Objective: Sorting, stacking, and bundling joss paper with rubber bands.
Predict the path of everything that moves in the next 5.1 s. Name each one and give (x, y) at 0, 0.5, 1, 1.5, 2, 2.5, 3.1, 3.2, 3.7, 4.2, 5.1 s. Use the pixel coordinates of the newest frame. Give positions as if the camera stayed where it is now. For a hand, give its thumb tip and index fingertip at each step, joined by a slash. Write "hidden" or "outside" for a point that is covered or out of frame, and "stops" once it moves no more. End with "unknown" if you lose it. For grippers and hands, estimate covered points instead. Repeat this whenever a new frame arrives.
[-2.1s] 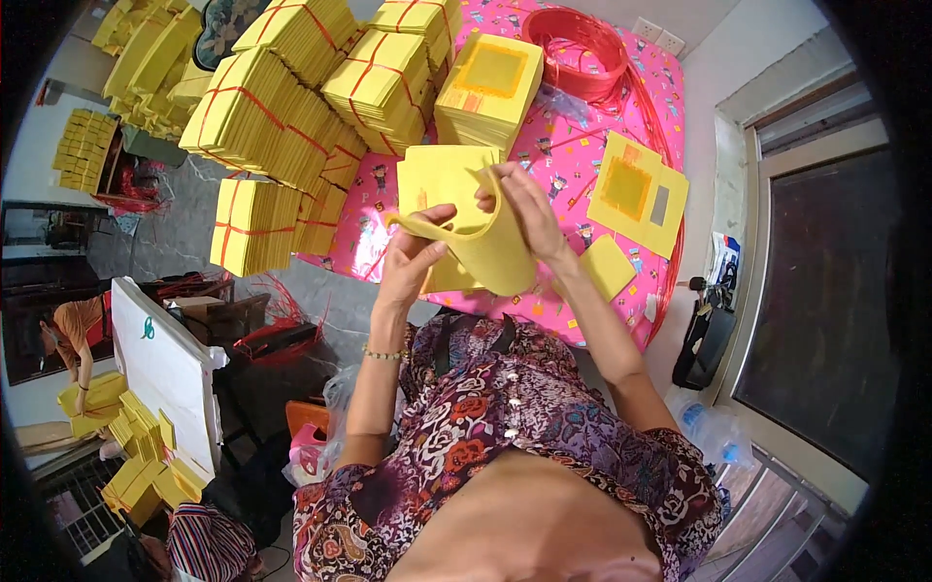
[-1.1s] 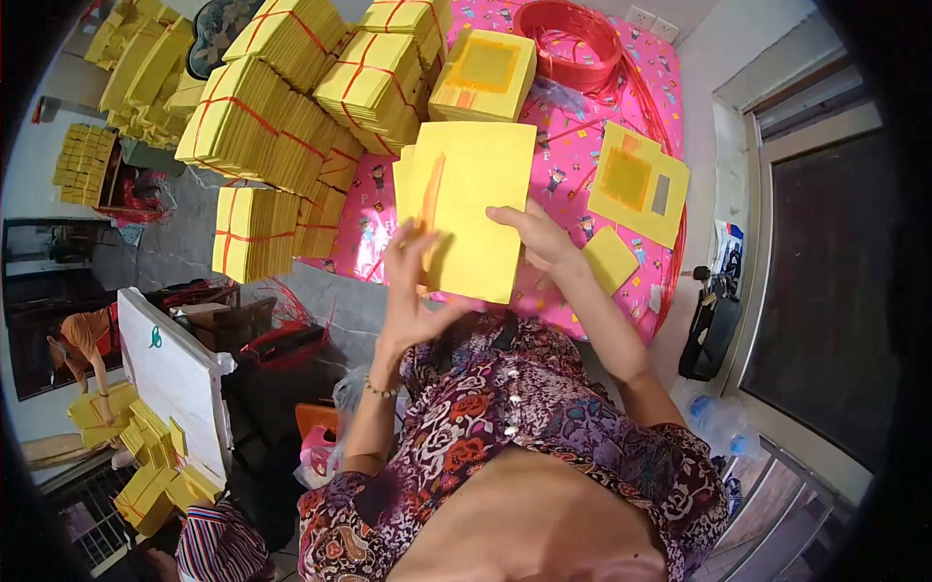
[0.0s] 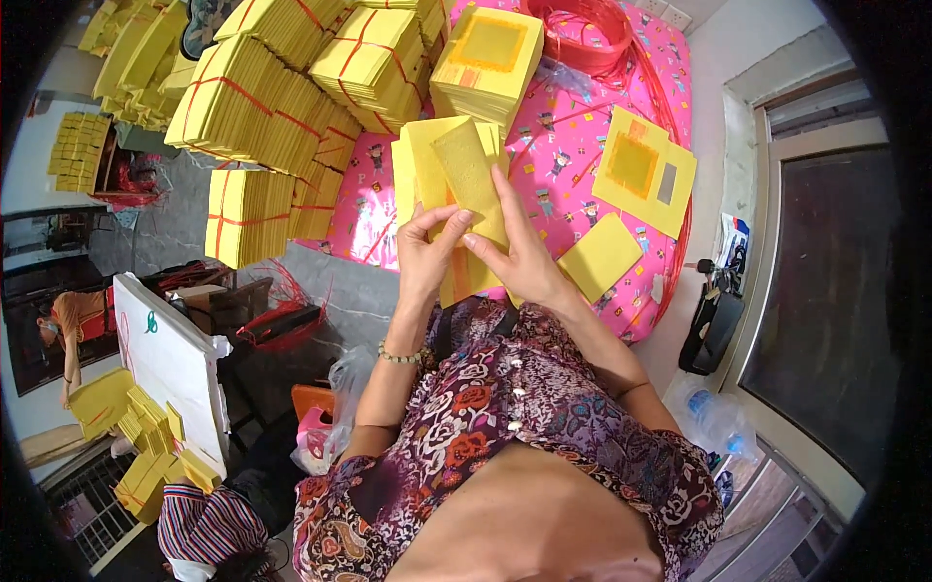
sheaf of yellow joss paper: (459, 196) (459, 197) (459, 199) (461, 199) (461, 199) (461, 200) (465, 204) (466, 204) (466, 203) (466, 201) (443, 213)
left hand: (466, 214)/(466, 213) (469, 217)/(469, 214) (468, 217)/(469, 214) (470, 217)/(470, 214) (471, 217)/(470, 214) (462, 212)/(464, 211) (459, 216)/(461, 214) (461, 216)/(461, 214) (464, 215)/(464, 213) (466, 214)/(464, 210) (396, 223)/(411, 213)

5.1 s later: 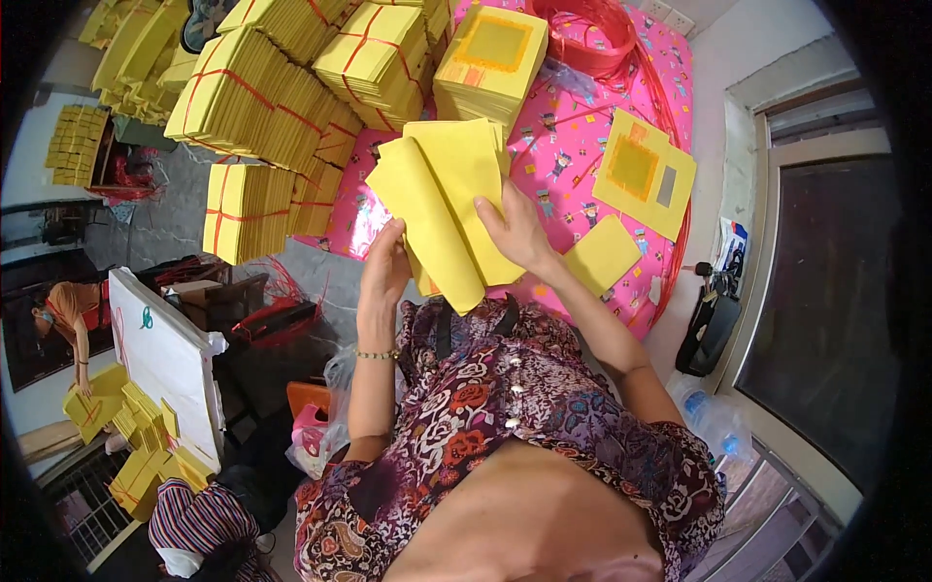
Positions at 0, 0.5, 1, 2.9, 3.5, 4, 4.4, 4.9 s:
sheaf of yellow joss paper: (444, 211) (439, 214) (391, 227) (414, 215) (451, 201) (432, 167) (452, 187) (456, 189)
left hand: (397, 220)/(412, 210) (374, 220)/(392, 212) (341, 233)/(362, 216) (387, 184)/(384, 195) (478, 252)/(462, 198) (391, 216)/(376, 198) (402, 218)/(383, 199) (395, 218)/(371, 194)
right hand: (481, 199)/(484, 178) (490, 198)/(491, 177) (584, 141)/(577, 126) (481, 197)/(475, 182) (483, 182)/(468, 175) (538, 127)/(519, 113) (559, 151)/(515, 144) (558, 163)/(523, 154)

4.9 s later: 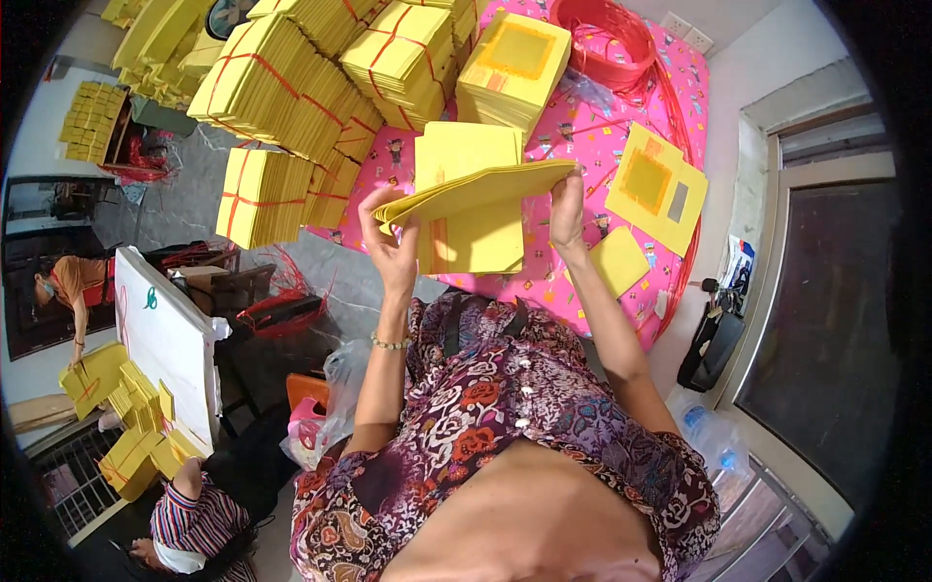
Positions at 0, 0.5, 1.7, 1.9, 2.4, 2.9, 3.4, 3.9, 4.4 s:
sheaf of yellow joss paper: (475, 191) (472, 188) (475, 190) (477, 190) (475, 188) (468, 179) (467, 186) (481, 222) (495, 217)
left hand: (412, 215)/(391, 190) (368, 216)/(375, 186) (357, 230)/(390, 194) (412, 227)/(386, 189) (406, 205)/(386, 184) (404, 200)/(394, 186) (402, 193)/(399, 169) (460, 204)/(475, 177) (480, 202)/(484, 177)
right hand: (576, 172)/(541, 161) (575, 167)/(541, 157) (573, 169)/(539, 163) (578, 168)/(546, 163) (579, 167)/(542, 162) (561, 168)/(537, 151) (539, 176)/(532, 152) (499, 208)/(481, 195) (512, 203)/(502, 192)

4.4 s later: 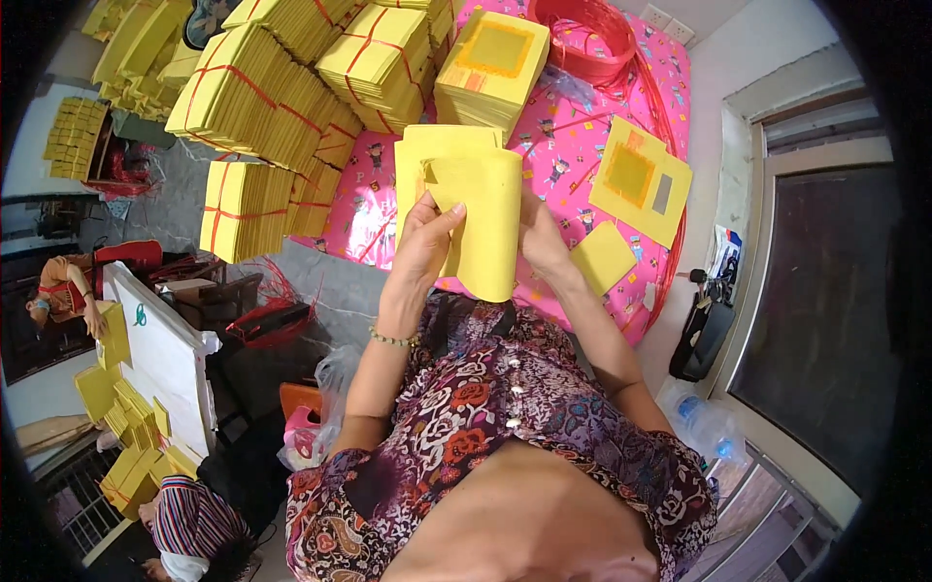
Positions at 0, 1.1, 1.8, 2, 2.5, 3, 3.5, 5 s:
sheaf of yellow joss paper: (478, 218) (480, 211) (478, 208) (475, 211) (476, 195) (481, 200) (497, 228) (522, 237)
left hand: (462, 204)/(466, 179) (447, 189)/(444, 169) (462, 210)/(451, 179) (460, 210)/(451, 185) (456, 199)/(449, 178) (470, 177)/(465, 159) (485, 212)/(480, 187) (496, 217)/(493, 186)
right hand: (494, 203)/(484, 193) (504, 205)/(496, 182) (492, 223)/(495, 186) (487, 224)/(488, 191) (486, 214)/(489, 177) (492, 196)/(491, 165) (509, 187)/(516, 156) (545, 218)/(534, 212)

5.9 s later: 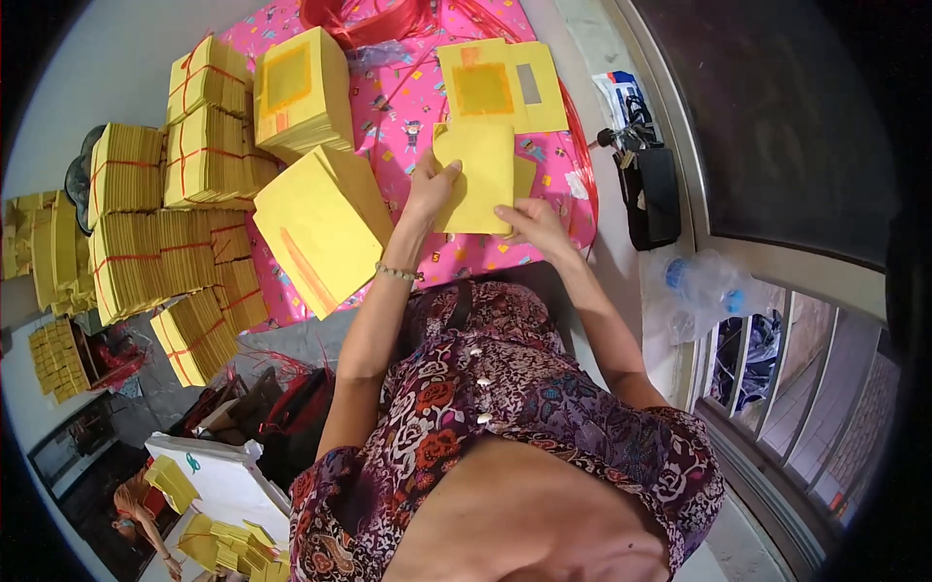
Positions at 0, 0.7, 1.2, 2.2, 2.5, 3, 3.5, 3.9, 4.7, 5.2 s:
sheaf of yellow joss paper: (475, 178) (499, 193) (489, 194) (379, 247) stops
left hand: (462, 163)/(457, 145) (485, 187)/(482, 169) (484, 190)/(474, 176) (368, 288)/(345, 267) (367, 292)/(344, 268) (327, 275)/(326, 269) (324, 270)/(324, 266) (326, 274)/(331, 265) stops
right hand: (498, 209)/(494, 212) (504, 222)/(508, 227) (491, 223)/(520, 180) (399, 262)/(377, 228) (386, 259)/(377, 243) (376, 231)/(373, 224) (387, 270)/(346, 235) (369, 265)/(349, 243) (369, 242)/(352, 227) (371, 242)/(369, 229)

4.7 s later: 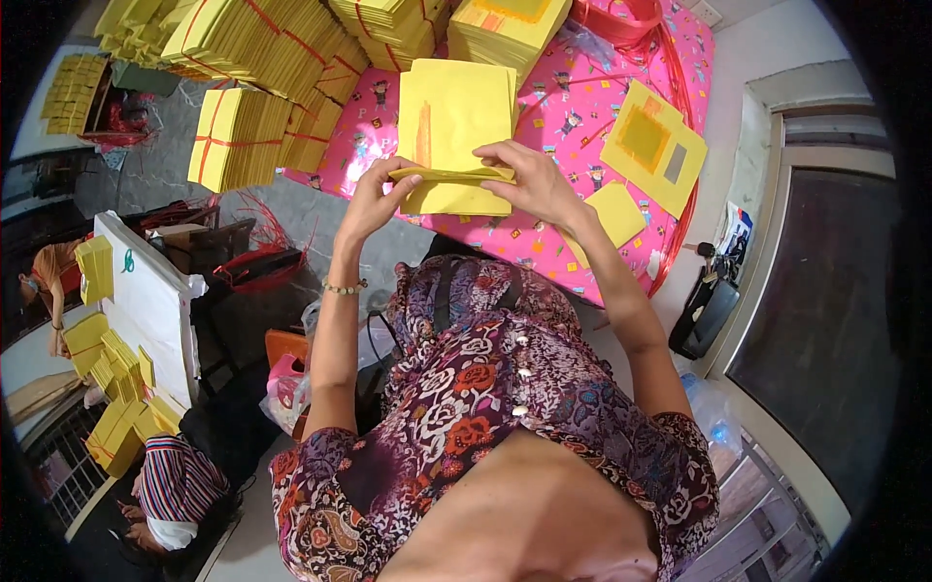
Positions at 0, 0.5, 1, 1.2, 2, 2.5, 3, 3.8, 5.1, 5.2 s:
left hand: (419, 179)/(418, 175) (419, 180)/(421, 175) (423, 180)/(421, 174) (423, 172)/(421, 168) (427, 165)/(424, 167) (427, 167)/(425, 166) (424, 165)/(420, 165) (415, 179)/(433, 166) (429, 203)/(439, 164) (429, 202)/(440, 165)
right hand: (488, 181)/(483, 156) (493, 183)/(496, 170) (508, 169)/(504, 168) (514, 164)/(501, 157) (461, 215)/(463, 196) (486, 200)/(485, 190) (523, 211)/(517, 196) (520, 178)/(518, 177) (510, 203)/(517, 191) (486, 213)/(496, 196)

